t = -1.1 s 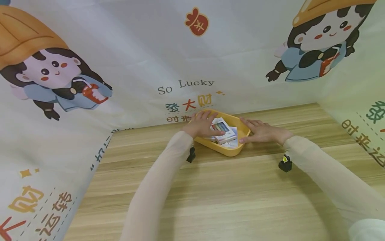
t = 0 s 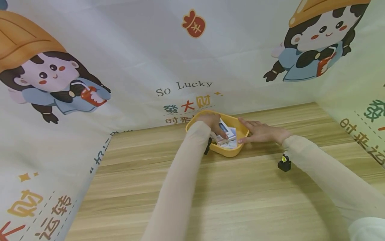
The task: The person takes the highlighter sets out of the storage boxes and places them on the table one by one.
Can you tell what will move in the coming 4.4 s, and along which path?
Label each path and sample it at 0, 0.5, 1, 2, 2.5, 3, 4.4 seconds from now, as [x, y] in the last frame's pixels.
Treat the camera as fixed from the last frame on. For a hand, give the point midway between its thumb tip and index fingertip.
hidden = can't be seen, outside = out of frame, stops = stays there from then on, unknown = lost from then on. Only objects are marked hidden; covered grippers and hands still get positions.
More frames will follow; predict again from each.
white highlighter box with rainbow window: [223, 129] [223, 129] [224, 129] [218, 126] [211, 125] [207, 126] [203, 136]
left hand: [216, 129] [215, 131] [216, 131] [212, 125] [206, 125] [202, 126] [200, 136]

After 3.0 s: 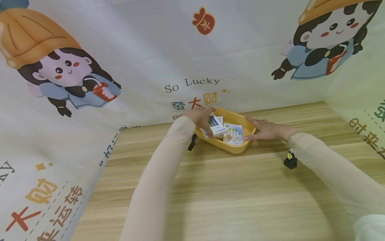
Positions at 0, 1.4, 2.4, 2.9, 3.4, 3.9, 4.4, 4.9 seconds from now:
white highlighter box with rainbow window: [214, 123] [209, 133] [209, 145] [212, 152] [215, 158] [219, 165] [224, 171] [228, 176]
left hand: [209, 123] [206, 133] [206, 145] [207, 151] [210, 157] [214, 163] [219, 169] [222, 174]

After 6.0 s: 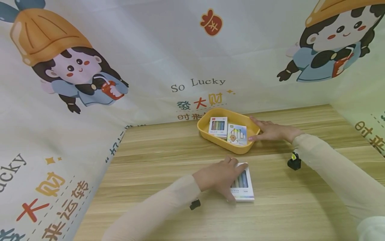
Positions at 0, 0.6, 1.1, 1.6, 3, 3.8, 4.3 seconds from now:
white highlighter box with rainbow window: [240, 181] [244, 184] stops
left hand: [234, 179] [238, 181] [239, 182] [241, 183] [241, 183] [237, 152] [233, 135]

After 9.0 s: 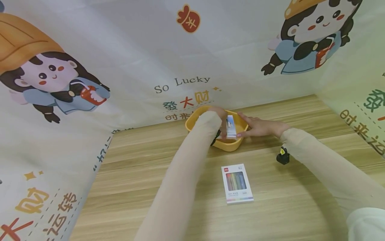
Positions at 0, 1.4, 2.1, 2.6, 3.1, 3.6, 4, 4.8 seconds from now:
pastel highlighter box with cartoon lion: [226, 127] [206, 126] [204, 134] [202, 140] [200, 147] [199, 149] [199, 151] [198, 159]
left hand: [216, 131] [199, 129] [198, 136] [197, 139] [196, 145] [195, 147] [194, 149] [194, 156]

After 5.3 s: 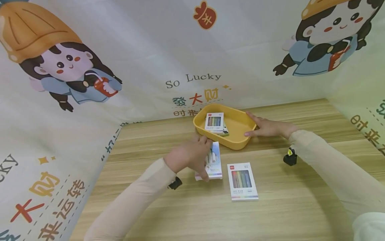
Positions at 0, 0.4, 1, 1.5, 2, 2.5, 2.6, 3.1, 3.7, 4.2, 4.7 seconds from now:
pastel highlighter box with cartoon lion: [209, 161] [211, 164] [214, 170] [215, 174] [216, 176] [217, 178] [217, 178] stops
left hand: [205, 156] [207, 160] [209, 166] [210, 169] [211, 172] [212, 174] [212, 175] [212, 177] stops

